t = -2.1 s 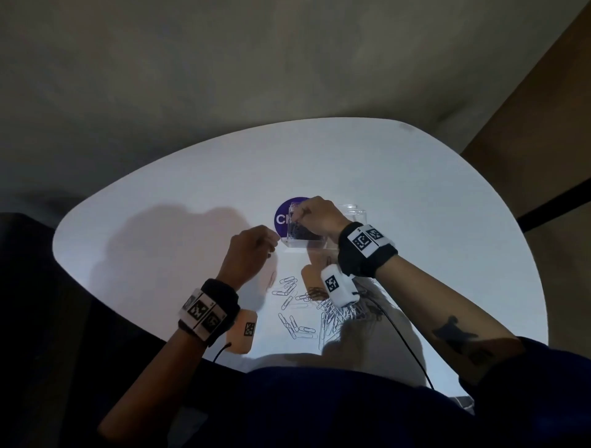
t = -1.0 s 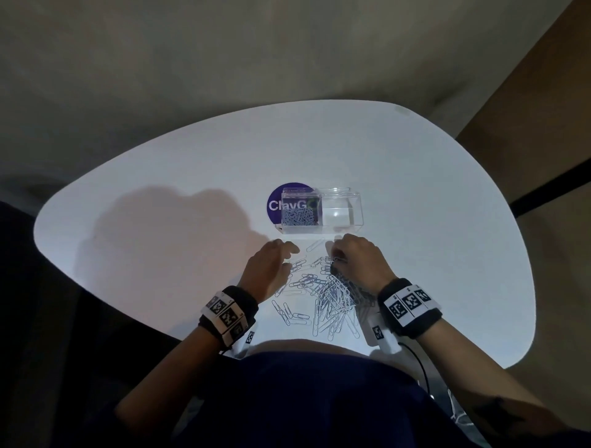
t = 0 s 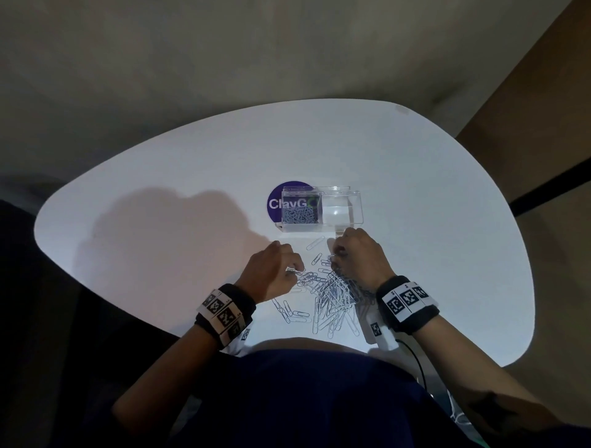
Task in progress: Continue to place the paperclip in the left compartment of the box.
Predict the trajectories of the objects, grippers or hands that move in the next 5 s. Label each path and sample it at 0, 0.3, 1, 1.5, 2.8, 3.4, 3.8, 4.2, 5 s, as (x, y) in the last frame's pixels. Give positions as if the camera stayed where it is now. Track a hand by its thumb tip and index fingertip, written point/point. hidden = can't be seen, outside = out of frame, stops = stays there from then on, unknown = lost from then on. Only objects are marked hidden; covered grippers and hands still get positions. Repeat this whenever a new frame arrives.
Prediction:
bunch of blue paperclips: (292, 270) hidden hidden hidden (293, 254) (289, 257) (286, 258) (285, 260) (282, 219)
left hand: (291, 272)/(300, 269) (311, 259)/(313, 249) (298, 255)/(303, 253) (306, 269)/(307, 262) (307, 258)/(297, 263) (304, 263)/(307, 266) (294, 255)/(287, 253) (295, 251)/(292, 255) (306, 200)/(305, 210)
right hand: (332, 256)/(337, 255) (336, 251)/(334, 251) (329, 257)/(330, 257) (331, 258)/(334, 261) (324, 267)/(326, 272) (333, 244)/(325, 250) (316, 276)/(329, 270) (314, 277)/(325, 276) (322, 265)/(312, 263)

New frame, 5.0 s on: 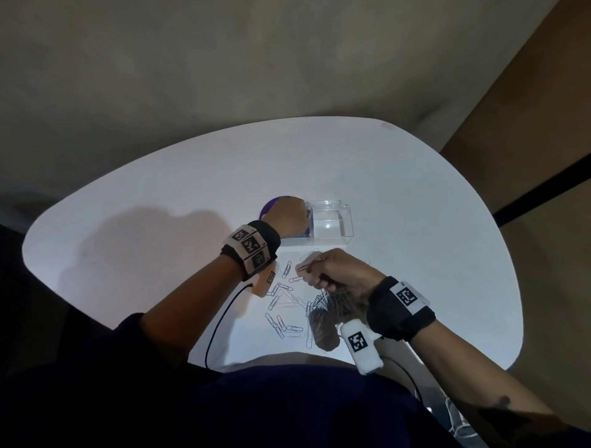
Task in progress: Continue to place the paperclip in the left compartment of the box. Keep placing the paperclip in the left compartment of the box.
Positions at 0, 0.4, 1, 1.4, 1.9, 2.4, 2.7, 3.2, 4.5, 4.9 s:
bunch of blue paperclips: (273, 234) (271, 213) hidden hidden hidden hidden hidden hidden hidden hidden
left hand: (296, 214)/(296, 224) (273, 217)/(279, 221) (287, 268)/(286, 265) (285, 268)/(282, 270) (266, 271)/(269, 268) (266, 294)/(263, 292) (271, 289)/(264, 288) (278, 298)/(271, 286) (264, 275)/(272, 270) (275, 300)/(272, 296)
right hand: (313, 278)/(304, 276) (304, 219)/(287, 224) (296, 248)/(293, 249) (301, 271)/(298, 271) (304, 279)/(303, 279) (300, 281)/(302, 276) (300, 279)/(306, 281) (315, 260)/(308, 261) (298, 268)/(287, 270) (283, 275)/(281, 272)

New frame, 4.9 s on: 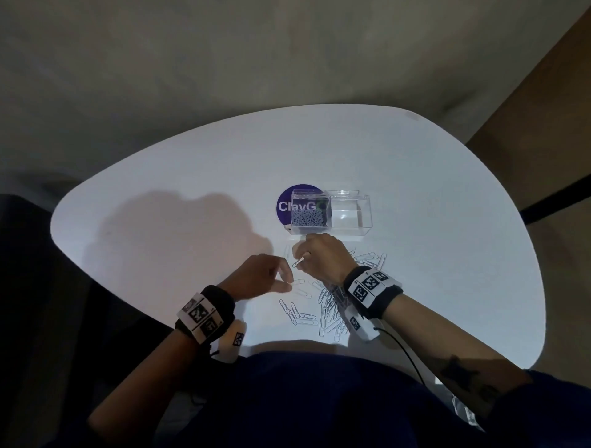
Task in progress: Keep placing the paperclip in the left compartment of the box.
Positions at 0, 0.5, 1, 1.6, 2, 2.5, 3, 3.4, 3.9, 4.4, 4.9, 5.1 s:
bunch of blue paperclips: hidden hidden (283, 279) (282, 284) (281, 287) (275, 286) (281, 255) (286, 231) (291, 203) (316, 205) hidden hidden
bunch of blue paperclips: (298, 262) (325, 244) (327, 255) (329, 268) (330, 277) (343, 266) (343, 262) (343, 258) (343, 254) (343, 236) (302, 204) hidden
left hand: (291, 287)/(287, 283) (283, 307)/(280, 304) (278, 286)/(282, 286) (287, 290)/(291, 288) (286, 293)/(284, 289) (282, 283)/(288, 276) (327, 291)/(331, 276) (323, 284)/(317, 282) (299, 209)/(292, 211) (302, 205)/(318, 208) (264, 236)/(275, 237) (285, 251)/(295, 254)
right hand: (299, 263)/(297, 260) (310, 253)/(318, 252) (309, 300)/(302, 299) (310, 300)/(314, 303) (314, 269)/(311, 274) (337, 257)/(334, 258) (341, 271)/(337, 267) (332, 275)/(333, 273) (334, 254)/(332, 252) (328, 235)/(321, 234) (314, 207)/(299, 212) (322, 203)/(301, 208)

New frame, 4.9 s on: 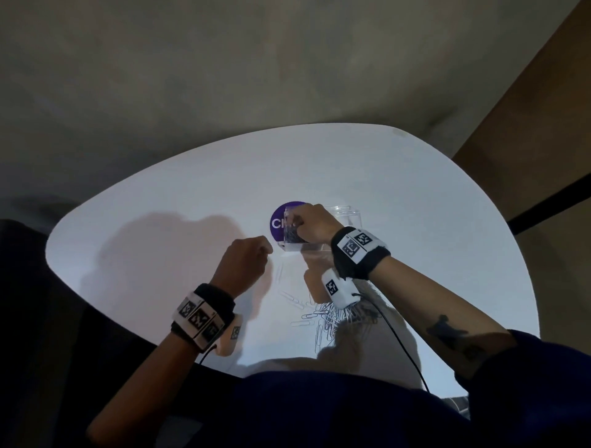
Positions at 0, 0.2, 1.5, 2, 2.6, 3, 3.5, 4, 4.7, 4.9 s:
bunch of blue paperclips: hidden hidden hidden hidden hidden (307, 279) (300, 274) (289, 277) (299, 285) (302, 287)
bunch of blue paperclips: hidden hidden hidden hidden hidden (342, 280) (359, 280) (355, 277) (349, 274) (349, 274)
left hand: (258, 254)/(268, 255) (278, 269)/(289, 271) (323, 287)/(325, 276) (300, 277)/(299, 283) (329, 288)/(327, 285) (315, 295)/(311, 292) (302, 278)/(310, 277) (295, 273)/(298, 275) (314, 292)/(312, 289) (307, 289)/(303, 290)
right hand: (305, 224)/(291, 229) (313, 220)/(293, 226) (347, 279)/(336, 275) (342, 282)/(350, 282) (350, 267)/(364, 284) (338, 293)/(340, 289) (348, 271)/(338, 271) (322, 300)/(324, 290) (339, 278)/(335, 280) (347, 269)/(346, 278)

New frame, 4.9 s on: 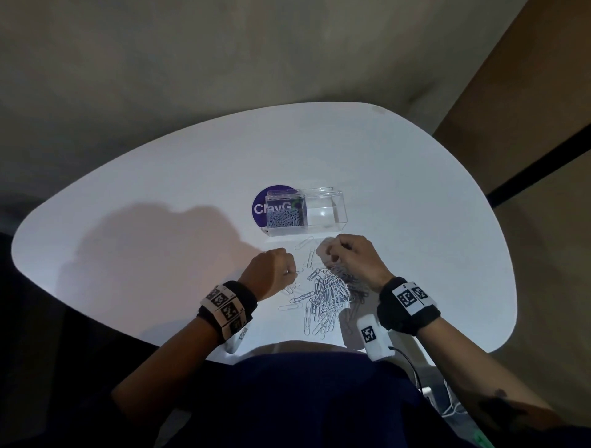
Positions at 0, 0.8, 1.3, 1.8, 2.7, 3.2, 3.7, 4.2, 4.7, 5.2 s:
bunch of blue paperclips: (288, 271) (290, 272) (292, 273) (289, 273) (283, 274) (297, 201) (255, 210) hidden hidden hidden
bunch of blue paperclips: (334, 255) (333, 256) (332, 256) (319, 269) (324, 260) (301, 263) (278, 205) hidden hidden hidden
left hand: (293, 272)/(289, 274) (285, 265)/(283, 264) (294, 278)/(291, 278) (292, 291)/(293, 271) (289, 272)/(294, 272) (286, 204)/(292, 209) (246, 215)/(263, 213) (262, 249)/(274, 250) (266, 269)/(272, 267) (268, 262)/(277, 256)
right hand: (332, 250)/(332, 259) (315, 277)/(315, 276) (322, 259)/(325, 258) (313, 277)/(321, 272) (311, 270)/(319, 272) (317, 269)/(307, 268) (293, 208)/(277, 212) (308, 215)/(292, 216) (358, 289)/(361, 279) (333, 275)/(324, 271)

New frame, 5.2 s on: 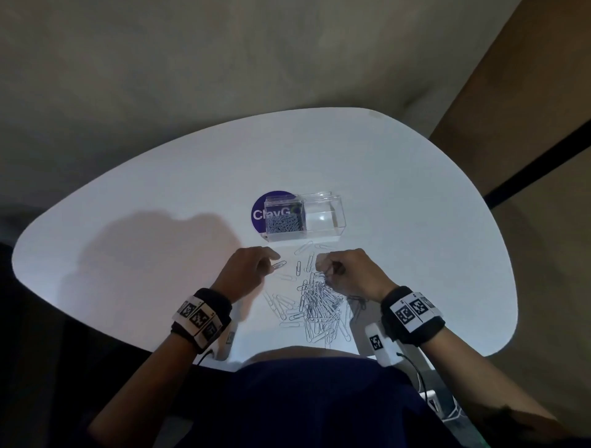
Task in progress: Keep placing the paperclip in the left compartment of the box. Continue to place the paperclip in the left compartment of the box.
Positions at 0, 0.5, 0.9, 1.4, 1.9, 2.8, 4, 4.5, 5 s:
left hand: (267, 267)/(277, 262) (284, 263)/(284, 267) (277, 269)/(274, 276) (279, 270)/(280, 274) (281, 268)/(287, 274) (298, 270)/(299, 260) (291, 263)/(286, 262) (306, 252)/(311, 260) (320, 269)/(317, 269)
right hand: (333, 279)/(324, 275) (320, 292)/(329, 288) (351, 276)/(352, 270) (361, 306)/(366, 297) (351, 284)/(350, 279) (348, 277)/(365, 288) (347, 265)/(355, 277) (347, 269)/(348, 270) (346, 268)/(352, 269)

